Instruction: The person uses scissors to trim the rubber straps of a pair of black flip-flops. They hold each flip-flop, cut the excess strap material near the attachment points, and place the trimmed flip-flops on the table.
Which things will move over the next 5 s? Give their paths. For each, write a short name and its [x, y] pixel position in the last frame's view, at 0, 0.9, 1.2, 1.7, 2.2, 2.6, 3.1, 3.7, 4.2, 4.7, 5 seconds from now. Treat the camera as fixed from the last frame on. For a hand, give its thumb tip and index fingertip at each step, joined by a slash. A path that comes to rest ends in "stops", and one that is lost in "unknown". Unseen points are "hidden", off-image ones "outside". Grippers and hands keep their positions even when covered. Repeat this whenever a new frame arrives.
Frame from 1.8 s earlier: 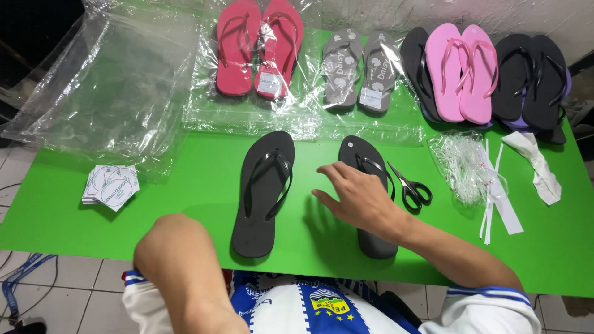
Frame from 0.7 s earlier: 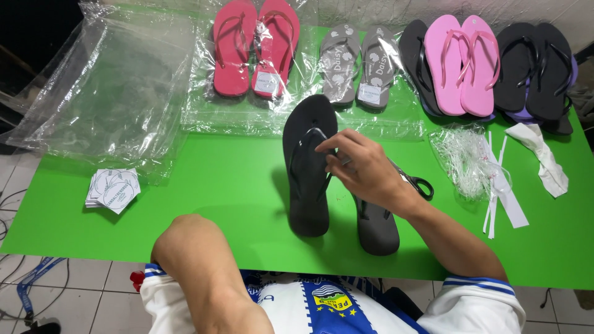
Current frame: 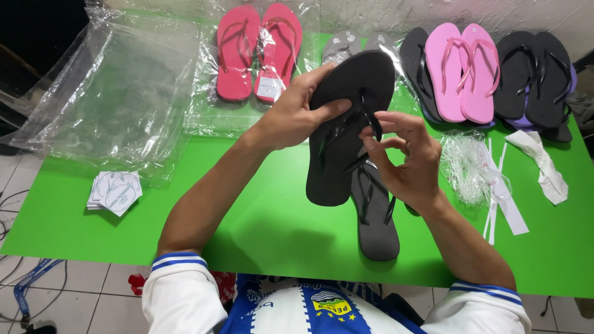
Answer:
black flip-flop: [345, 128] [323, 103] [334, 112] [306, 87] [341, 118] [344, 108] [378, 88] [357, 106] [337, 118] [323, 131] [334, 113]
left hand: [351, 103]/[360, 82] [321, 63]/[323, 36] [341, 74]/[344, 57] [286, 36]/[291, 26] [344, 81]/[343, 73] [342, 74]/[309, 26] [359, 145]/[382, 117] [372, 121]/[368, 60] [306, 47]/[292, 6] [282, 32]/[281, 5] [355, 105]/[336, 97]
right hand: [368, 138]/[382, 117] [364, 148]/[362, 151] [325, 170]/[334, 123] [321, 176]/[315, 179] [328, 148]/[398, 84] [366, 124]/[374, 94] [400, 107]/[414, 73] [376, 125]/[394, 90] [363, 134]/[370, 102] [351, 146]/[359, 115] [347, 144]/[374, 110]

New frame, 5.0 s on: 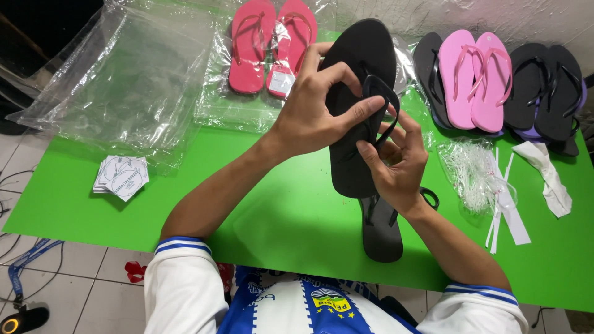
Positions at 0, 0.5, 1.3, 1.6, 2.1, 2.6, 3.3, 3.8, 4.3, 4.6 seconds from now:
black flip-flop: [360, 109] [368, 134] [375, 141] [366, 133] [363, 152] [329, 176] [330, 188] [325, 189] [326, 192] [328, 194]
black-handled scissors: [426, 196] [426, 196] [426, 196] [426, 196] [414, 193] [409, 192] [409, 179] [371, 183] [363, 187] [362, 188]
left hand: [376, 104]/[357, 95] [378, 137]/[374, 129] [379, 133]/[377, 129] [371, 114]/[370, 109] [372, 139]/[374, 130] [338, 157]/[337, 152] [342, 171]/[341, 166] stops
right hand: [361, 143]/[390, 111] [384, 142]/[398, 129] [403, 133]/[385, 145] [391, 136]/[374, 133] [382, 167]/[390, 165] [412, 211]/[421, 197] [411, 196]/[412, 168] [381, 193]/[378, 179] [364, 203]/[369, 187] [362, 203]/[368, 188]

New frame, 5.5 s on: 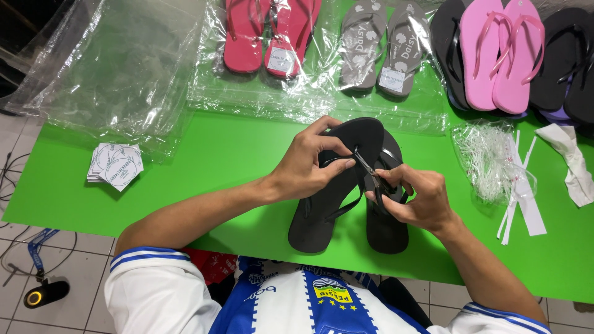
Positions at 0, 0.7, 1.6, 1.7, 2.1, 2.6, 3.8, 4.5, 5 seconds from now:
black flip-flop: [334, 185] [331, 186] [327, 192] [326, 191] [318, 195] [316, 197] [312, 202] [321, 195] [324, 191]
black-handled scissors: [375, 177] [378, 177] [382, 176] [381, 176] [380, 181] [381, 182] [377, 187] [390, 167] [397, 161]
left hand: [351, 162]/[352, 157] [349, 164]/[353, 160] [347, 168]/[348, 167] [348, 169]/[349, 168] [345, 173]/[344, 174] [344, 177]/[344, 176] [342, 185]/[341, 183] [350, 174]/[351, 170] [351, 169]/[353, 164]
right hand: [373, 192]/[380, 175] [385, 190]/[383, 174] [391, 183]/[390, 175] [389, 188]/[386, 174] [393, 188]/[387, 177] [393, 187]/[386, 179] [387, 197]/[382, 185] [374, 173]/[393, 154] [377, 171]/[396, 154]

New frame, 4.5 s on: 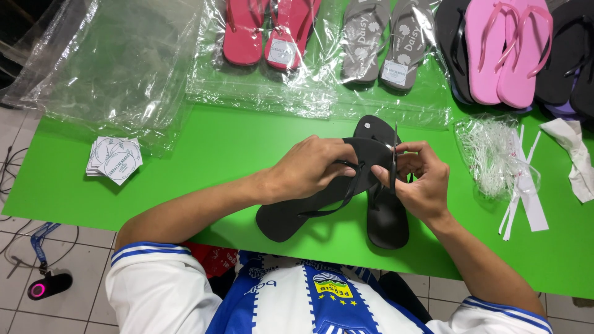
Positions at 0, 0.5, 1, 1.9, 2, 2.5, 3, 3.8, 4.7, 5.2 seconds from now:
black flip-flop: [324, 190] [327, 186] [339, 155] [327, 146] [327, 146] [326, 148] [327, 146] [329, 143] [333, 139] [335, 137]
black-handled scissors: [394, 161] [401, 156] [422, 151] [381, 176] [373, 180] [376, 177] [376, 176] [379, 176] stops
left hand: [353, 169]/[354, 164] [354, 163]/[356, 158] [361, 180]/[359, 153] [352, 140]/[356, 140] [351, 142]/[352, 141] [355, 147]/[356, 152] [355, 149]/[356, 154] [358, 151]/[358, 148] [358, 155]/[359, 148] [358, 158]/[361, 150]
right hand: [378, 168]/[397, 148] [381, 165]/[400, 148] [395, 156]/[417, 146] [374, 183]/[395, 161] [364, 188]/[378, 171] [370, 186]/[386, 175] [372, 186]/[387, 176] [371, 186]/[389, 176] [380, 185]/[390, 176] [379, 186]/[390, 181]

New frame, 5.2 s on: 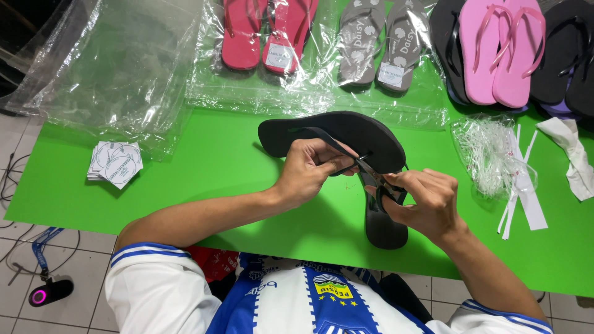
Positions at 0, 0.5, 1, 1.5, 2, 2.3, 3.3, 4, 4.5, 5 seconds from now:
left hand: [355, 160]/[358, 153] [356, 161]/[358, 153] [358, 162]/[360, 155] [358, 162]/[359, 154] [357, 162]/[360, 154] [359, 162]/[360, 156] [358, 162]/[361, 154] [358, 156]/[356, 142] [358, 160]/[356, 147] [357, 154]/[354, 141]
right hand: [376, 188]/[387, 183] [382, 182]/[393, 180] [387, 182]/[393, 181] [379, 184]/[391, 178] [382, 183]/[392, 183] [376, 184]/[392, 180] [385, 181]/[393, 181] [362, 190]/[381, 178] [371, 187]/[387, 182] [368, 189]/[388, 177]

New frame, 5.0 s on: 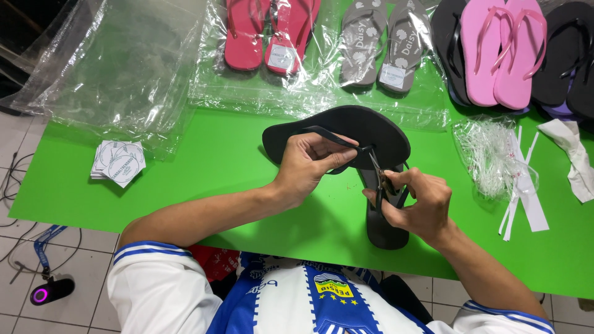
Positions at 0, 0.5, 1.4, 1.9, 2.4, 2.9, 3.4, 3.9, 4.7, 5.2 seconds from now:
black flip-flop: [336, 139] [337, 144] [337, 142] [353, 142] [351, 154] [335, 162] [343, 162] stops
black-handled scissors: [381, 177] [374, 182] [370, 180] [420, 156] [417, 164] [388, 177] [374, 180] stops
left hand: [359, 155]/[356, 142] [359, 162]/[356, 146] [356, 155]/[352, 142] [372, 176]/[381, 158] [369, 169]/[366, 150] [353, 152]/[361, 146] [354, 154]/[363, 151] stops
right hand: [369, 190]/[389, 178] [359, 191]/[380, 178] [361, 194]/[379, 181] [395, 159]/[413, 148] [389, 169]/[406, 157] [371, 179]/[393, 165] [366, 192]/[381, 180] stops

